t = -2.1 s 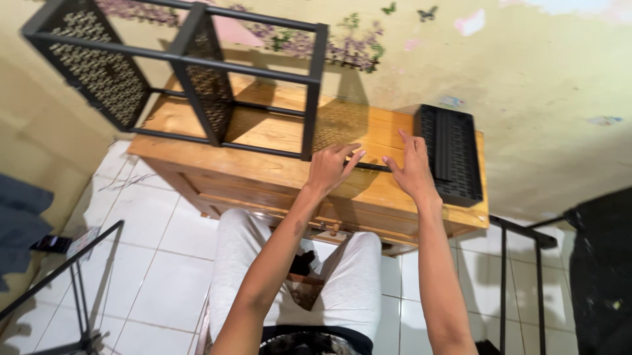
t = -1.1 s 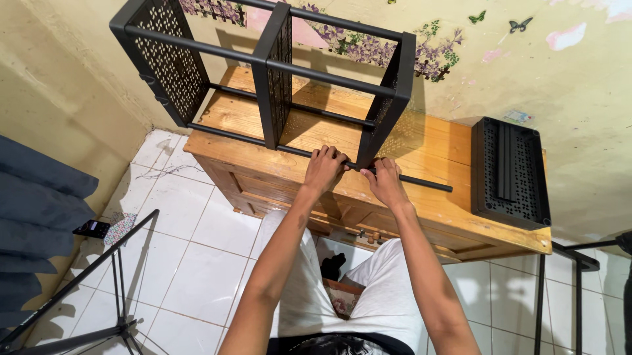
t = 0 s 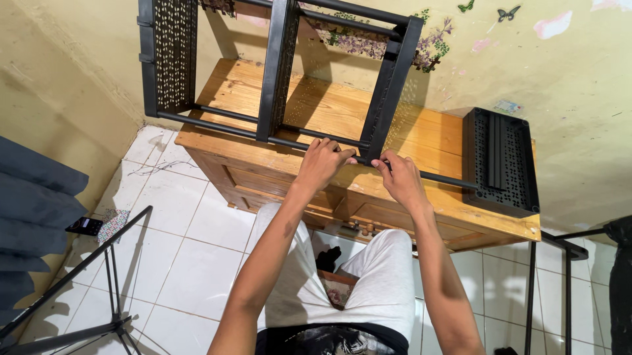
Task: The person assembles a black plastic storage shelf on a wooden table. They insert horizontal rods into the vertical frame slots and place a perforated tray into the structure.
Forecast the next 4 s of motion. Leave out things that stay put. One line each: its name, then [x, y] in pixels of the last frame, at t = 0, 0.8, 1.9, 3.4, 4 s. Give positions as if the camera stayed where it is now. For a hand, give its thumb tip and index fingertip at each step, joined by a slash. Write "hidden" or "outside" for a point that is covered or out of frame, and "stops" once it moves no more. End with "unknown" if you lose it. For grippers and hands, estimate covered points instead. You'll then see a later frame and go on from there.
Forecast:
black plastic shelf frame: [278, 69] [274, 68] [264, 90] [255, 85] [254, 83]
black rod: [427, 176] [425, 168] [423, 153] [419, 150] [409, 143]
left hand: [354, 163]/[353, 152] [356, 163]/[351, 151] [354, 143]/[349, 135] [363, 133]/[369, 115] [361, 135]/[367, 115]
right hand: [373, 161]/[381, 162] [372, 160]/[380, 161] [373, 145]/[379, 146] [379, 155]/[381, 153] [363, 141]/[370, 142]

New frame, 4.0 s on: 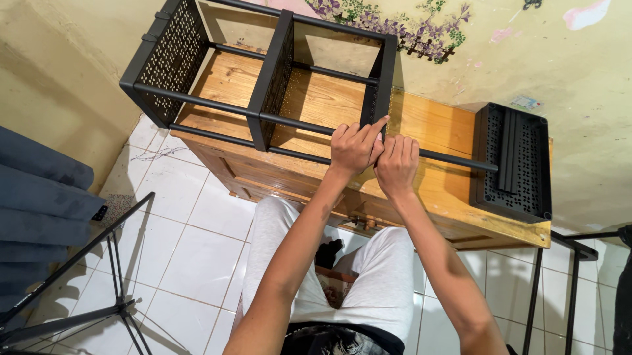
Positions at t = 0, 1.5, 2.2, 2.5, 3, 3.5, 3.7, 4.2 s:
left hand: [378, 134]/[386, 113] [384, 131]/[386, 120] [387, 141]/[389, 128] [386, 141]/[386, 126] [384, 144]/[386, 126] [381, 142]/[387, 125] [379, 140]/[387, 113] [380, 139]/[388, 112]
right hand: [380, 139]/[387, 140] [393, 150]/[397, 140] [392, 146]/[393, 136] [390, 150]/[395, 136] [394, 146]/[393, 135] [389, 150]/[396, 132] [389, 146]/[394, 136] [389, 144]/[391, 135]

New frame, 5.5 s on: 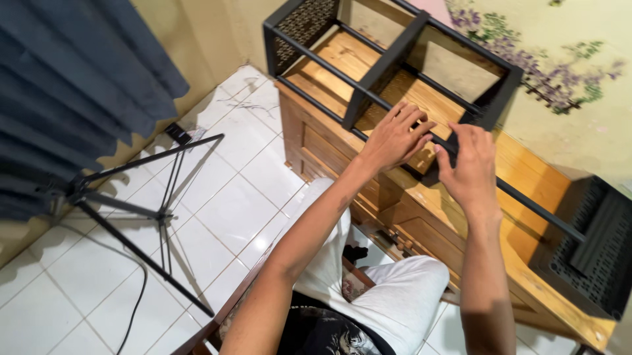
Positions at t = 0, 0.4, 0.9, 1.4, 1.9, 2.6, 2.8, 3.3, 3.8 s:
black plastic shelf frame: [387, 77] [382, 71] [382, 72] [385, 69] [382, 68] [382, 70] [382, 70] [382, 63] [383, 69]
left hand: [431, 136]/[433, 122] [400, 124]/[399, 105] [400, 127]/[396, 109] [432, 141]/[428, 114] [459, 165]/[472, 136] [463, 167]/[473, 147] [463, 168]/[468, 149] [458, 165]/[464, 148] [463, 167]/[468, 147]
right hand: [437, 149]/[452, 123] [405, 131]/[418, 127] [409, 131]/[418, 132] [440, 148]/[482, 143] [451, 179]/[466, 164] [463, 170]/[469, 168] [462, 172]/[474, 162] [467, 164]/[468, 165] [464, 177]/[470, 176]

